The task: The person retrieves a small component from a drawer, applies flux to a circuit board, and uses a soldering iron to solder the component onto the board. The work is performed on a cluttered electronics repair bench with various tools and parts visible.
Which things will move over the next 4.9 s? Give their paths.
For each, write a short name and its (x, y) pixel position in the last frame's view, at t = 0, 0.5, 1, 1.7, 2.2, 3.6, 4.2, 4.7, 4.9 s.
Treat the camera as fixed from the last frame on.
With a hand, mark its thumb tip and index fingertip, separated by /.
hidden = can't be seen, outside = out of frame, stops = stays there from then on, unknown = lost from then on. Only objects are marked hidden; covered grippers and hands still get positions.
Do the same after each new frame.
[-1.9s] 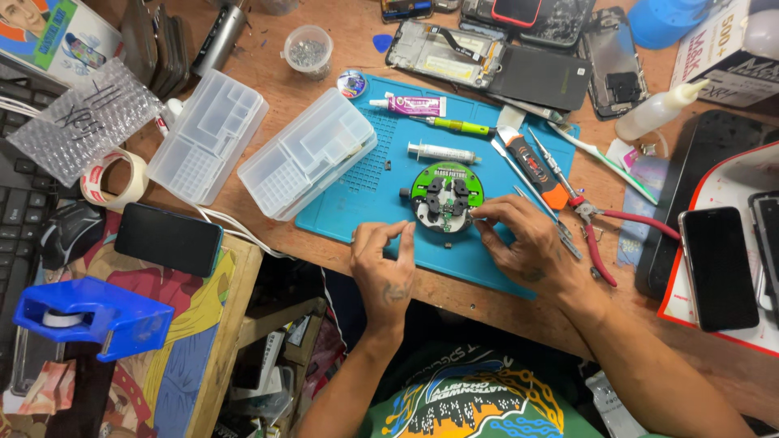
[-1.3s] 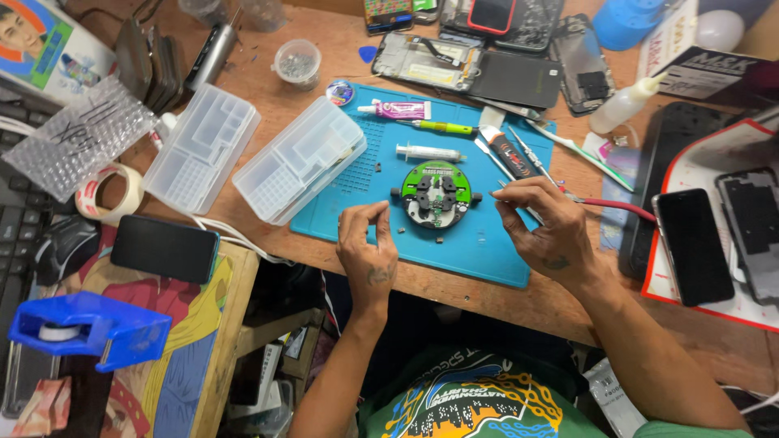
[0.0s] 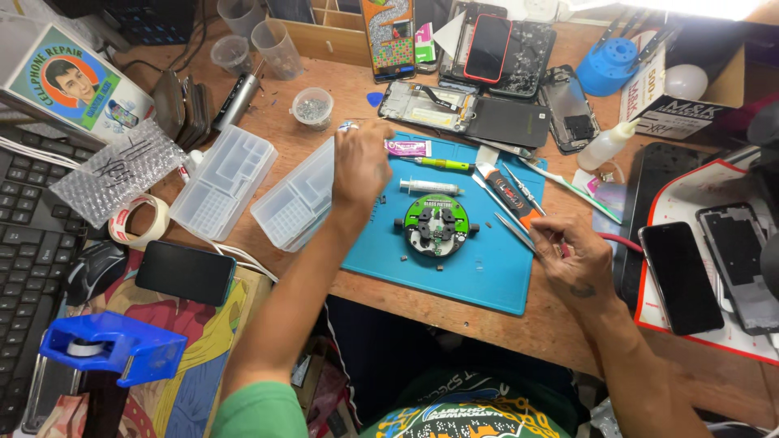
purple flux tube: (408, 148) (405, 144) (474, 204) (475, 251) (477, 248) (484, 230) stops
small white tube cap: hidden (378, 139) (398, 183) (435, 266) (428, 263) (388, 254) stops
left hand: (376, 144)/(391, 134) (370, 137)/(371, 135) (431, 220)/(427, 214) (432, 271)/(432, 267) (420, 258)/(419, 281) (376, 251)/(391, 270) stops
right hand: (530, 233)/(538, 221) (527, 238)/(534, 227) (517, 238)/(506, 209) (482, 257)/(471, 248) (469, 257)/(465, 250) (472, 237)/(475, 229) stops

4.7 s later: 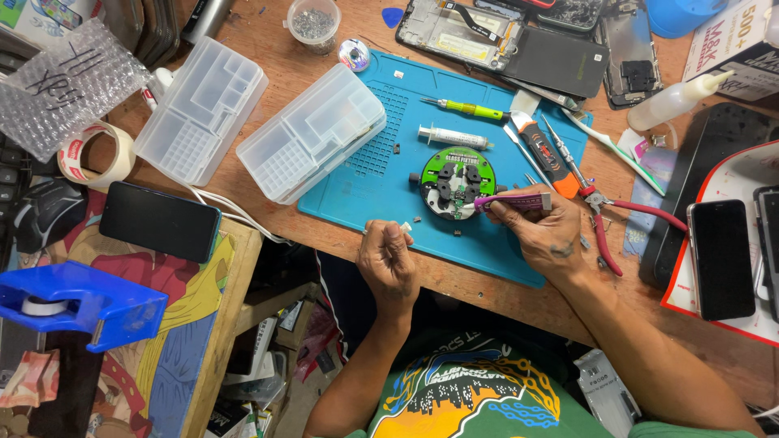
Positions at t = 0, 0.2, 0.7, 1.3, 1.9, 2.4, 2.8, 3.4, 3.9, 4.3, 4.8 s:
small white tube cap: (405, 226) (405, 227) (405, 227) (404, 226) (404, 227) (405, 226) (406, 225) (406, 223) (437, 217) (427, 215) (426, 215)
left hand: (392, 223)/(404, 242) (392, 223)/(404, 242) (392, 223)/(404, 243) (392, 222)/(403, 243) (392, 222)/(404, 241) (392, 222)/(405, 241) (393, 221)/(404, 242) (396, 222)/(404, 238) (442, 223)/(432, 216) (431, 220)/(423, 216) (430, 221)/(422, 216)
right hand: (499, 208)/(502, 201) (500, 209)/(503, 201) (498, 208)/(501, 200) (497, 210)/(501, 203) (497, 208)/(500, 202) (498, 208)/(500, 201) (496, 211)/(500, 205) (505, 201)/(505, 195) (514, 202)/(511, 196) (497, 208)/(498, 199) (496, 207)/(498, 198)

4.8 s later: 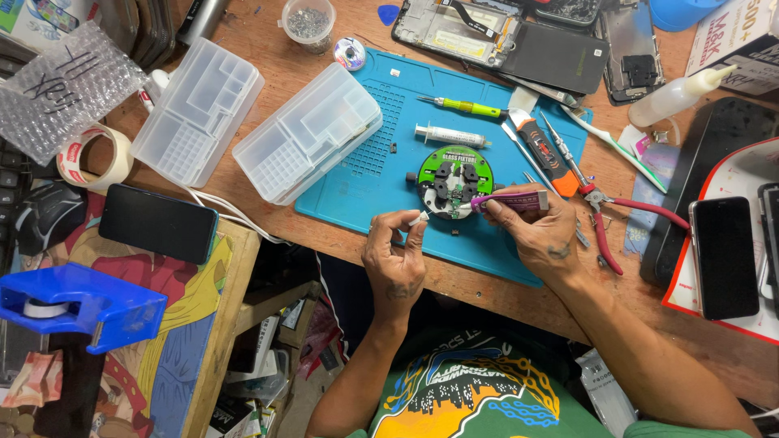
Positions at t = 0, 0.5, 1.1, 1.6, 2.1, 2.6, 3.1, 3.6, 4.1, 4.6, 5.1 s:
purple flux tube: (510, 201) (509, 201) (519, 199) (510, 204) (510, 205) (498, 222) (504, 224) (493, 235) (428, 89) (427, 81) (427, 81)
small white tube cap: (422, 215) (423, 216) (431, 218) (441, 222) (441, 222) (456, 228) (466, 234) (460, 244) (395, 83) (394, 61) (394, 61)
tiny metal component: (414, 219) (414, 219) (414, 219) (414, 219) (414, 219) (414, 219) (414, 219) (414, 219) (414, 219) (432, 218) (454, 217)
left hand: (426, 221)/(418, 216) (425, 222)/(417, 217) (435, 224)/(426, 217) (444, 226)/(435, 219) (444, 228)/(435, 219) (455, 234)/(453, 223) (462, 240)/(460, 230) (456, 242)/(456, 238) (402, 223)/(397, 213) (410, 227)/(403, 217) (459, 220)/(448, 212)
right hand: (494, 207)/(495, 197) (492, 207)/(494, 197) (505, 203)/(503, 197) (502, 211)/(498, 203) (501, 212)/(497, 203) (486, 230)/(484, 219) (490, 233)/(491, 219) (486, 239)/(482, 229) (411, 90)/(431, 82) (436, 117)/(443, 104) (487, 210)/(488, 199)

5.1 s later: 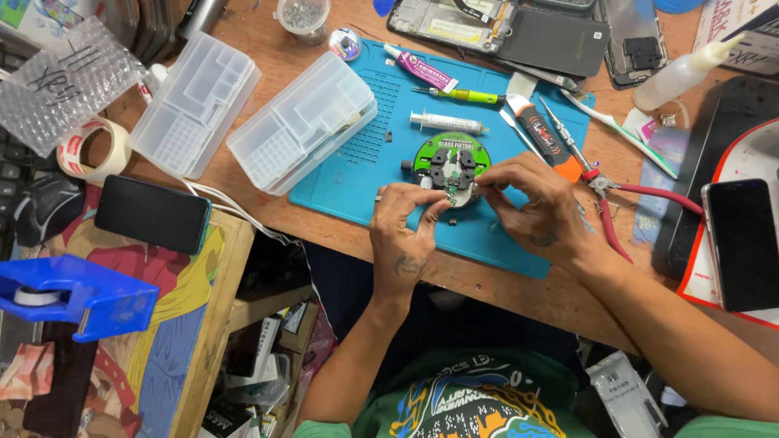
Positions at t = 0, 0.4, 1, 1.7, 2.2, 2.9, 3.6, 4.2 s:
metal tweezers: (554, 193) (554, 193) (554, 193) (554, 193) (548, 183) (497, 195) stops
left hand: (450, 202)/(439, 193) (457, 198)/(445, 195) (456, 199)/(444, 197) (429, 199)/(424, 196) stops
right hand: (481, 192)/(480, 180) (479, 185)/(481, 173) (477, 184)/(480, 172) (459, 208)/(458, 189) (540, 187)/(561, 173) (503, 206)/(494, 188) (502, 208)/(488, 198) (502, 209)/(489, 199)

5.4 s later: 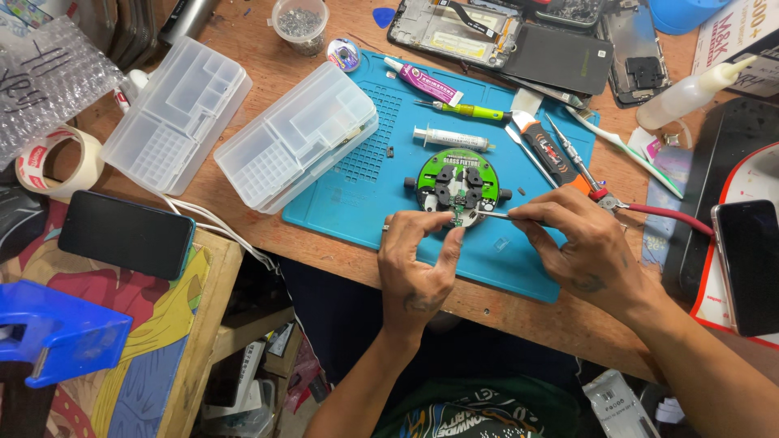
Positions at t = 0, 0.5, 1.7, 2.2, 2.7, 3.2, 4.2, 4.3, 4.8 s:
metal tweezers: (509, 217) (506, 226) (524, 244) (502, 223) stops
tiny metal component: (458, 220) (466, 227) (485, 237) (459, 218) stops
left hand: (462, 230)/(450, 217) (467, 235)/(460, 226) (462, 241)/(464, 225) (430, 221)/(433, 212) stops
right hand: (519, 228)/(514, 215) (515, 239)/(512, 224) (520, 249)/(511, 246) (499, 228)/(500, 220) (495, 227)/(497, 220) (495, 231)/(498, 224) stops

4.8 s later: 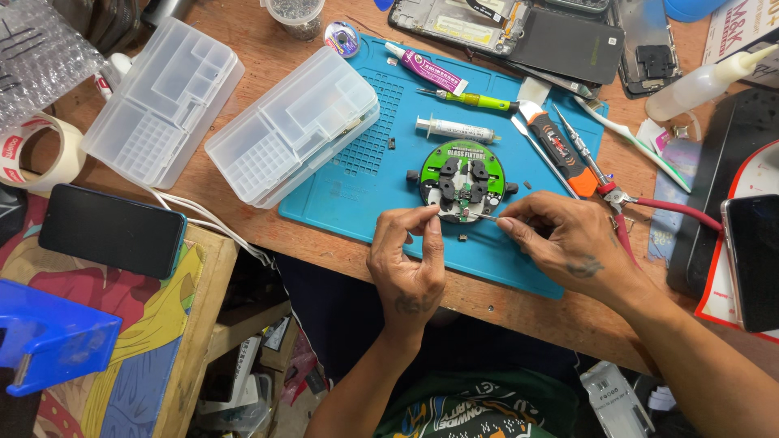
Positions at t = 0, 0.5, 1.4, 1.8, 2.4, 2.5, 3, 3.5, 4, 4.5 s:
round green circuit board holder: (463, 180) (463, 180) (463, 180) (463, 180) (463, 180) (463, 180) (463, 180) (463, 180) (461, 190) (455, 207)
metal tweezers: (506, 220) (506, 221) (506, 219) (505, 218) (505, 215) (504, 215) (503, 216) (503, 215) (531, 212) (506, 182)
left hand: (436, 220)/(437, 212) (435, 220)/(437, 212) (436, 223)/(436, 212) (435, 223)/(437, 213) (434, 222)/(436, 214) (434, 224)/(437, 214) (435, 222)/(435, 212) (433, 221)/(435, 211) (408, 180)/(414, 158) (421, 244)/(421, 229)
right hand: (503, 226)/(508, 220) (502, 226)/(507, 220) (504, 228)/(506, 217) (504, 228)/(502, 218) (502, 226)/(503, 214) (502, 226)/(502, 214) (501, 227)/(502, 215) (500, 225)/(500, 214) (525, 216)/(523, 198) (500, 185)/(490, 174)

